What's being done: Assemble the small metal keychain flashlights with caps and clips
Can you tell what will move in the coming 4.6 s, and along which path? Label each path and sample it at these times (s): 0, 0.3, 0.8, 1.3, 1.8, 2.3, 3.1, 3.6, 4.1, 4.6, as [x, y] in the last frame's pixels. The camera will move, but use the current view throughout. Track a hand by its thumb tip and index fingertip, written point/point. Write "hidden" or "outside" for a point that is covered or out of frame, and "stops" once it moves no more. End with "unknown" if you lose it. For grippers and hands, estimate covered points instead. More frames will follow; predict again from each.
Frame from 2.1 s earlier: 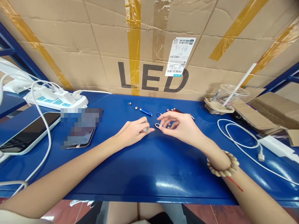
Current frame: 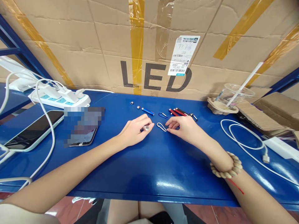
silver flashlight body: [145, 128] [146, 129] [147, 133] [145, 128] [145, 129] [146, 128] [152, 125] stops
small silver button battery: hidden hidden hidden [178, 123] [178, 122] [172, 118] [156, 124] hidden hidden hidden
left hand: [153, 124]/[150, 130] [151, 127]/[148, 132] [151, 132]/[148, 137] [152, 124]/[146, 133] [153, 125]/[144, 133] [153, 126]/[144, 133] [155, 127]/[155, 129] [156, 129]/[155, 131] [156, 127]/[156, 130] [154, 126]/[155, 129]
right hand: [169, 129]/[167, 127] [159, 126]/[158, 124] [155, 135]/[145, 132] [170, 121]/[169, 119] [177, 124]/[176, 121] [173, 119]/[169, 113] [158, 124]/[157, 116] [156, 126]/[156, 119] [159, 121]/[158, 122] [172, 121]/[171, 119]

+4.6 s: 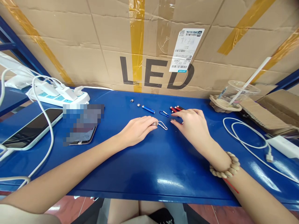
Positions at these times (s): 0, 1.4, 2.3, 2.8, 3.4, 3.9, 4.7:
left hand: [155, 124]/[156, 127] [158, 131]/[159, 127] [154, 125]/[158, 124] [154, 128]/[155, 129] [156, 131]/[153, 131] [157, 130]/[152, 130] [155, 127]/[159, 124]
right hand: [173, 119]/[172, 117] [156, 130]/[162, 129] [163, 124]/[159, 123] [164, 126]/[159, 130] [159, 129]/[162, 134] [157, 128]/[161, 133] [157, 127]/[161, 129]

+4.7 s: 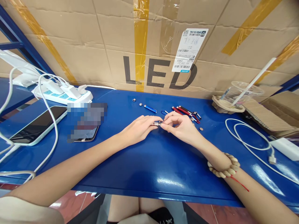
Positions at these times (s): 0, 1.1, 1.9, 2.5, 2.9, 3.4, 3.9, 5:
silver flashlight body: [156, 123] [155, 127] [156, 124] [155, 124] [155, 124] [155, 124] [154, 121] [149, 117]
small metal end cap: [160, 123] [158, 128] [159, 124] [158, 123] [158, 123] [158, 124] [157, 121] [151, 117]
left hand: [157, 126]/[161, 123] [155, 128]/[155, 130] [155, 125]/[154, 128] [156, 125]/[155, 126] [156, 125]/[156, 125] [157, 125]/[159, 123] [155, 122]/[156, 120] [156, 122]/[152, 119]
right hand: [159, 126]/[163, 129] [158, 128]/[163, 132] [155, 126]/[160, 131] [155, 127]/[160, 128] [155, 127]/[159, 128] [156, 126]/[159, 127] [161, 120]/[161, 116] [164, 130]/[163, 130]

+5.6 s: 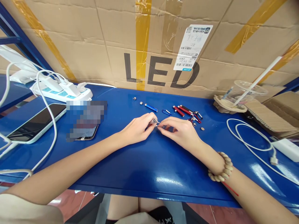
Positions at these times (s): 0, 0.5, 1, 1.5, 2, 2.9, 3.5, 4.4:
silver carabiner clip: [160, 125] [159, 127] [159, 128] [161, 123] [164, 117] [162, 117] [166, 125] [172, 149]
small metal end cap: [155, 121] [155, 123] [155, 124] [156, 122] [158, 122] [158, 119] [161, 122] [165, 128]
left hand: [155, 124]/[154, 125] [153, 124]/[153, 128] [152, 126]/[153, 129] [158, 126]/[154, 127] [157, 124]/[157, 127] [156, 120]/[153, 128] [157, 123]/[152, 120] [155, 117]/[156, 117]
right hand: [161, 127]/[158, 127] [158, 128]/[155, 125] [158, 128]/[158, 130] [161, 125]/[158, 125] [165, 121]/[160, 116] [163, 123]/[158, 117] [164, 119]/[159, 120] [170, 153]/[168, 144]

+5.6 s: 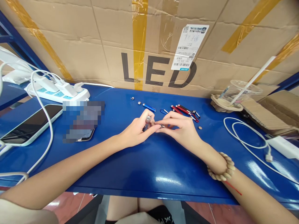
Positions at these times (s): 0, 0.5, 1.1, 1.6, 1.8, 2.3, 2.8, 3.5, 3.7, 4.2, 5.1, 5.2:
silver flashlight body: [148, 120] [145, 117] [142, 115] [142, 115] [142, 115] [144, 118] [144, 119] [147, 118] [145, 116] [144, 116] [147, 120] [147, 119]
silver carabiner clip: [161, 126] [159, 121] [159, 117] [160, 117] [158, 121] [155, 124] [158, 123] [157, 120] [156, 118] [156, 121] [158, 122] [158, 123]
small metal end cap: hidden [154, 123] [153, 116] [151, 115] [152, 116] [154, 120] [155, 122] [154, 120] [152, 116] [151, 118] hidden hidden
left hand: [160, 127]/[151, 123] [155, 119]/[149, 120] [153, 116]/[146, 117] [152, 116]/[146, 117] [153, 117]/[145, 118] [155, 121]/[147, 120] [155, 123]/[151, 119] [157, 122]/[150, 120] [155, 118]/[148, 118] [155, 119]/[147, 118] [156, 123]/[149, 122] [156, 123]/[149, 122]
right hand: [157, 130]/[154, 125] [158, 125]/[154, 118] [161, 120]/[156, 115] [161, 121]/[159, 113] [160, 121]/[156, 116] [158, 123]/[157, 123] [159, 122]/[155, 117] [162, 121]/[157, 120] [162, 121]/[158, 121] [157, 128]/[152, 116] [157, 128]/[151, 122] [157, 128]/[151, 121]

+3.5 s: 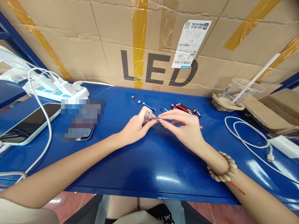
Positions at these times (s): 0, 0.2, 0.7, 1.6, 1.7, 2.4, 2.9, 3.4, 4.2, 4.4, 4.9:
silver carabiner clip: [156, 119] [156, 117] [156, 120] [158, 122] [158, 122] [159, 120] [158, 121] [157, 121] [160, 116] [155, 129] [156, 127]
small metal end cap: [154, 119] [152, 115] [151, 117] hidden hidden [155, 122] [156, 123] [155, 122] [153, 118] [151, 117] [153, 126]
left hand: [157, 121]/[149, 120] [155, 117]/[148, 118] [155, 118]/[147, 118] [156, 122]/[149, 121] [156, 122]/[149, 121] [155, 123]/[150, 122] [157, 126]/[150, 122] [163, 129]/[148, 119] [158, 120]/[146, 116] [158, 121]/[146, 115] [161, 130]/[149, 121]
right hand: [162, 120]/[157, 119] [162, 121]/[158, 121] [157, 127]/[152, 115] [157, 127]/[151, 121] [157, 127]/[151, 120] [158, 126]/[154, 120] [159, 124]/[157, 123] [160, 125]/[155, 122] [161, 120]/[156, 115] [157, 126]/[156, 126] [160, 126]/[152, 123]

